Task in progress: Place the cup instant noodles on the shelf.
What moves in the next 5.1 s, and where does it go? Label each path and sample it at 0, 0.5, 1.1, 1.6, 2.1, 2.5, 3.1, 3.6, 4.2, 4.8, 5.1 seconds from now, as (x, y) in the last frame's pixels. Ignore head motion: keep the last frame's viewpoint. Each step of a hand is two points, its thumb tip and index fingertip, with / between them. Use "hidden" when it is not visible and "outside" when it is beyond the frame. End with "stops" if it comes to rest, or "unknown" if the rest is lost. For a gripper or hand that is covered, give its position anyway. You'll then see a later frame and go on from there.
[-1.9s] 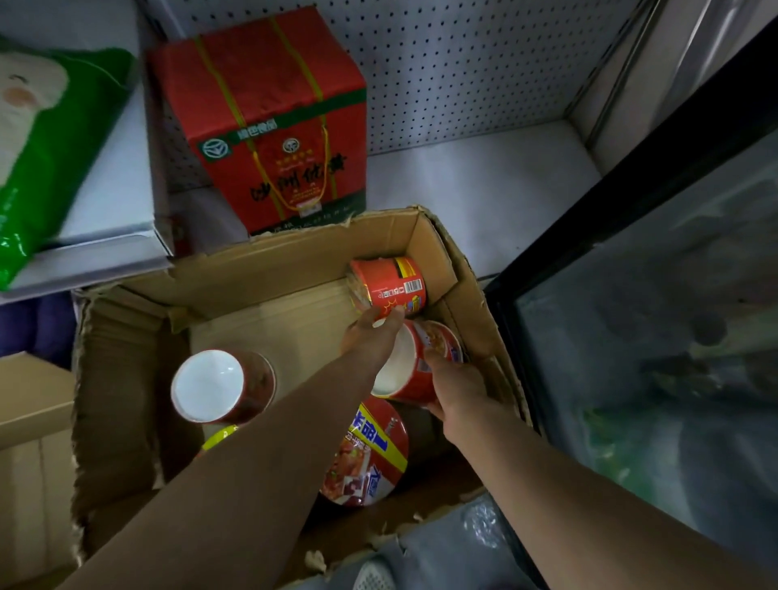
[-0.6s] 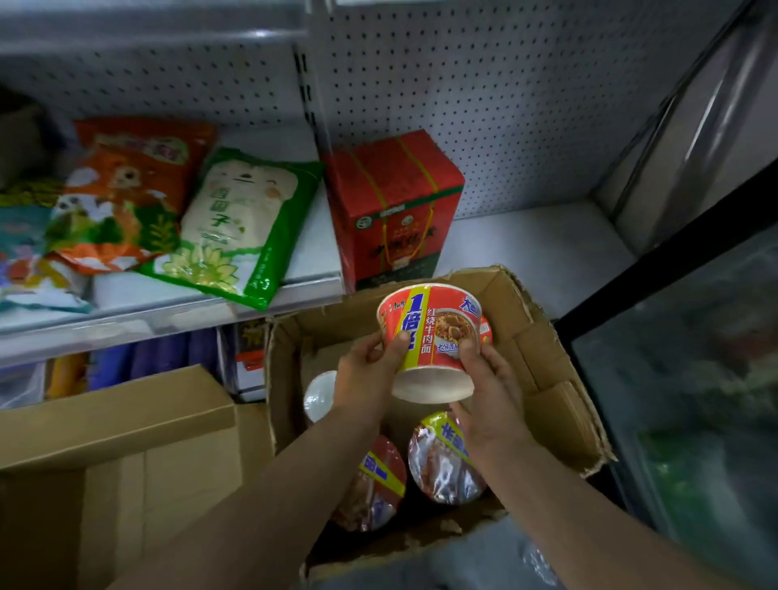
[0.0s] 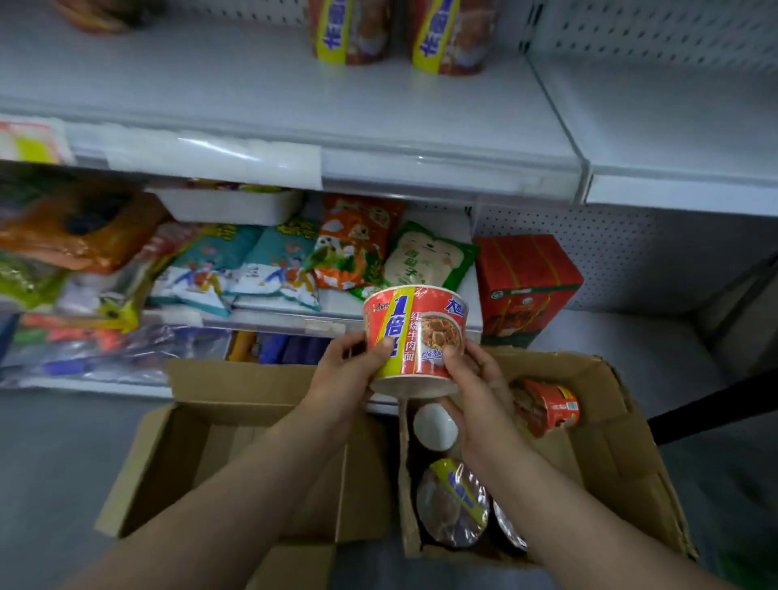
large red noodle cup with yellow stripe: (415, 339) (177, 286) outside outside outside outside outside outside outside stops
left hand: (397, 343)/(378, 336) (140, 298)/(146, 308) unknown
right hand: (442, 351)/(454, 337) (220, 294)/(249, 260) outside outside outside outside outside outside outside (242, 55)/(270, 48) (474, 177)/(475, 168)

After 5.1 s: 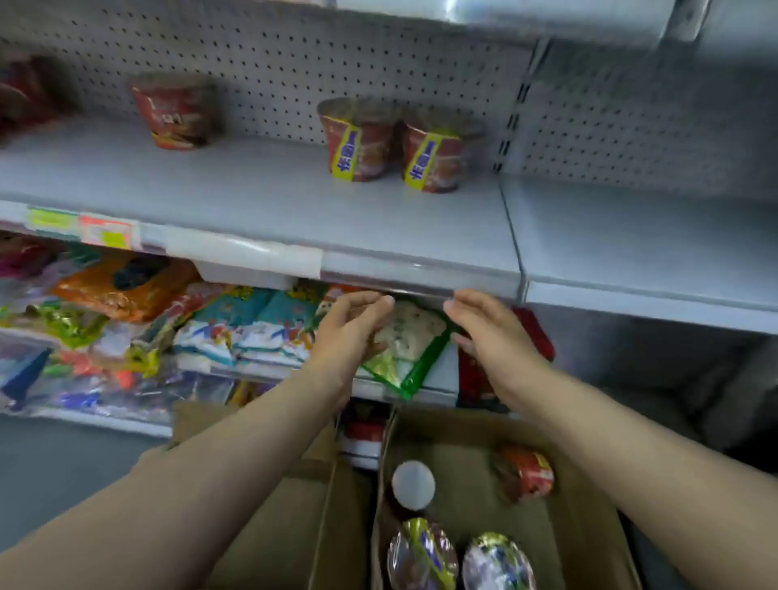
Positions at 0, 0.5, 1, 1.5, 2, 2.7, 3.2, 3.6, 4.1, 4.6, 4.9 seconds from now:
small red noodle cup: (412, 488) (412, 488) (412, 488) (420, 497) (431, 492) (459, 463) (398, 394) (307, 380) (190, 370) (133, 321) (65, 289)
left hand: (389, 302)/(384, 304) (437, 453)/(432, 454) (434, 476)/(420, 477) (416, 479)/(400, 488) (419, 469)/(418, 475) (455, 445)/(436, 459) (384, 395)/(368, 395) (275, 393)/(272, 383) (181, 381)/(164, 377) (109, 326)/(110, 315) (49, 287)/(93, 299)
right hand: (443, 303)/(449, 292) (489, 462)/(495, 456) (465, 481)/(465, 484) (436, 481)/(438, 486) (451, 484)/(437, 492) (468, 459)/(472, 462) (415, 407)/(436, 388) (317, 391)/(340, 362) (200, 390)/(247, 335) (134, 336)/(192, 286) (105, 285)/(141, 258)

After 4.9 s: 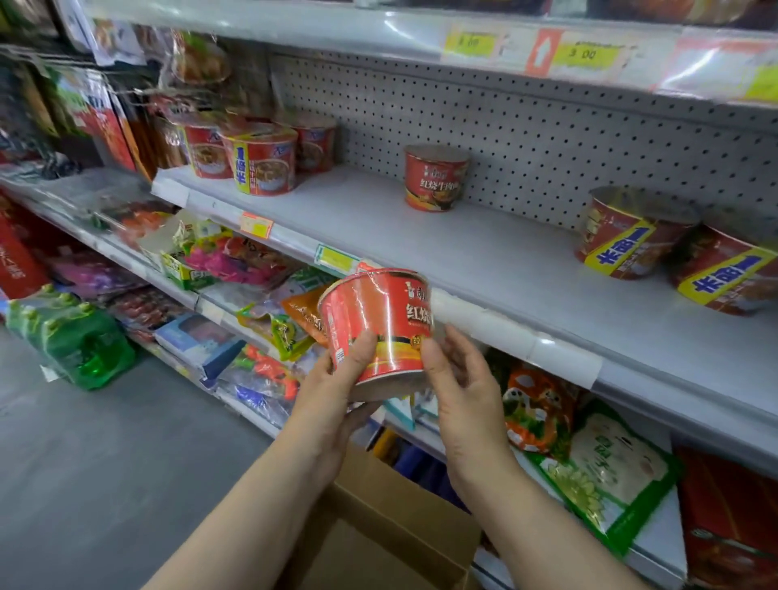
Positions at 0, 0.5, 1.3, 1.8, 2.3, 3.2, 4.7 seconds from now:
small red noodle cup: (379, 333) (370, 253) (460, 206) (490, 201) (491, 197) stops
left hand: (383, 333)/(372, 338) (339, 262)/(334, 265) (439, 217)/(427, 206) (472, 207)/(458, 200) (470, 209)/(469, 196) (473, 203)/(456, 203) outside
right hand: (424, 342)/(439, 315) (393, 265)/(410, 250) (460, 224)/(493, 207) (484, 215)/(520, 206) (481, 212)/(520, 203) (506, 209)/(531, 208) outside

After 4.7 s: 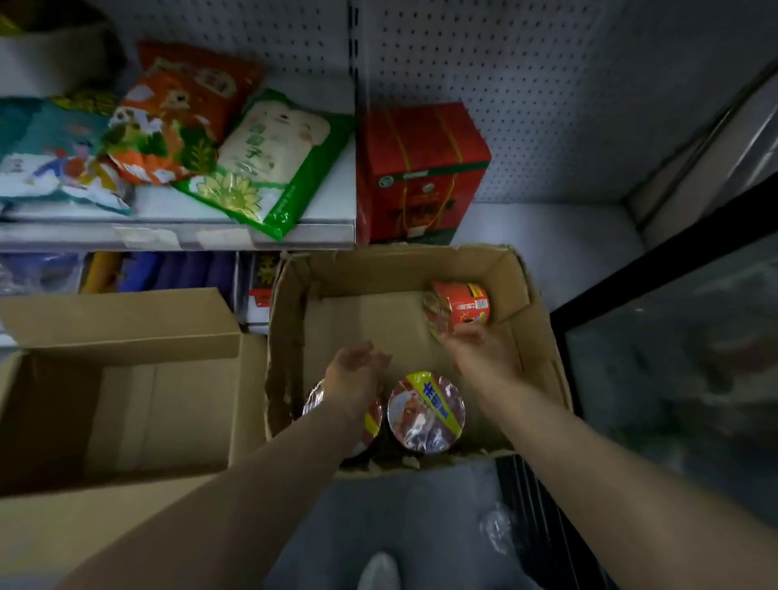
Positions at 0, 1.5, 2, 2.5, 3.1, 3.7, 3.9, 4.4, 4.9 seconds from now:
large dark red noodle cup with yellow stripe: (425, 412) (425, 322) (391, 244) (180, 101) outside hidden hidden outside outside
left hand: (388, 356)/(378, 353) (381, 297)/(387, 307) (349, 172)/(367, 208) (124, 68)/(194, 121) outside unknown
right hand: (438, 337)/(446, 329) (449, 326)/(465, 283) (429, 199)/(447, 191) (270, 76)/(308, 69) outside unknown

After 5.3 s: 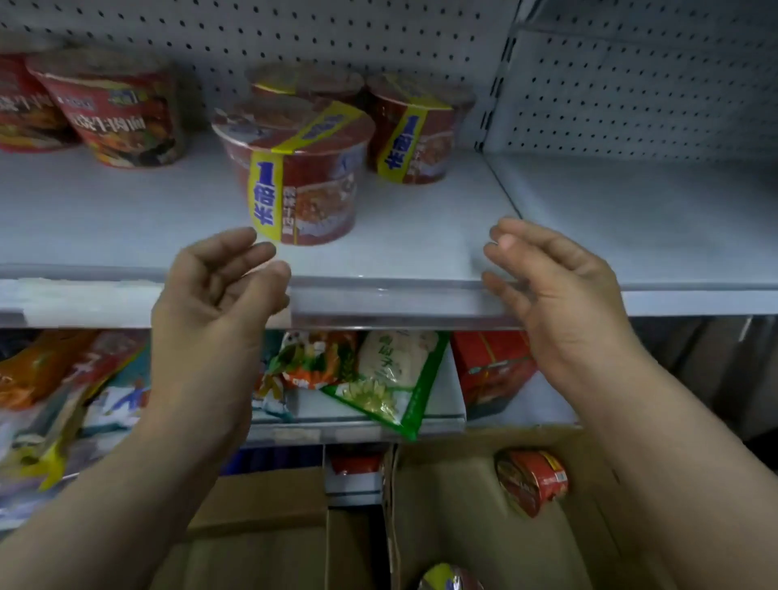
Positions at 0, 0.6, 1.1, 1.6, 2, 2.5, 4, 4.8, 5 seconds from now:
small red noodle cup: (531, 478) (531, 478) (534, 483) (523, 498) (516, 535) (493, 557) (243, 481) outside outside
left hand: (279, 267)/(256, 234) (546, 474)/(536, 475) (560, 499)/(548, 507) (536, 505)/(524, 513) (517, 515)/(496, 527) (520, 525)/(496, 546) (187, 573)/(200, 524) outside outside
right hand: (499, 245)/(500, 226) (622, 480)/(610, 474) (568, 476)/(571, 470) (561, 483)/(567, 490) (551, 509)/(547, 514) (529, 532)/(524, 539) (282, 556)/(290, 456) outside outside

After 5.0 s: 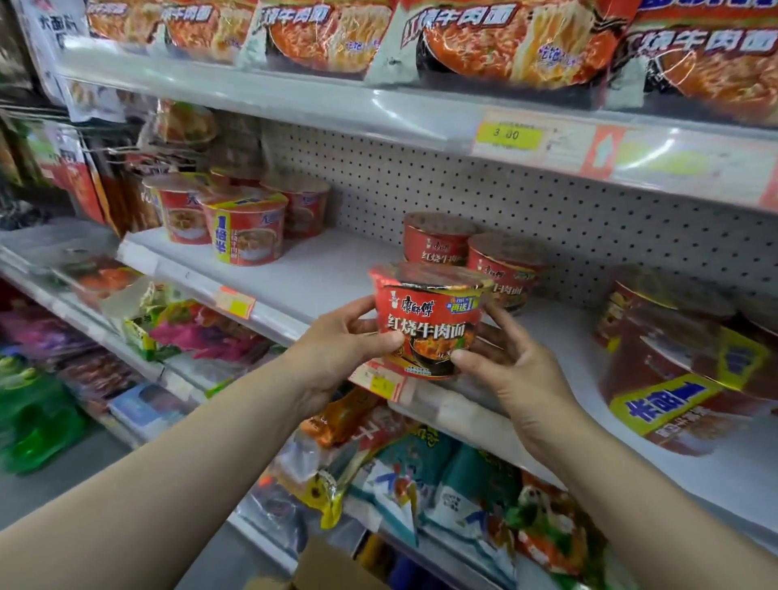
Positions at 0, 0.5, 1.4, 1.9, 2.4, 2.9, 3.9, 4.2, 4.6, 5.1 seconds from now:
small red noodle cup: (429, 319) (433, 291) (419, 282) stops
left hand: (401, 345)/(395, 303) (405, 315)/(399, 276) (404, 291)/(369, 263) (622, 570)/(581, 528) outside outside outside outside outside outside
right hand: (453, 358)/(478, 297) (447, 327)/(468, 277) (452, 316)/(474, 285) (673, 556)/(667, 536) outside outside outside outside outside unknown

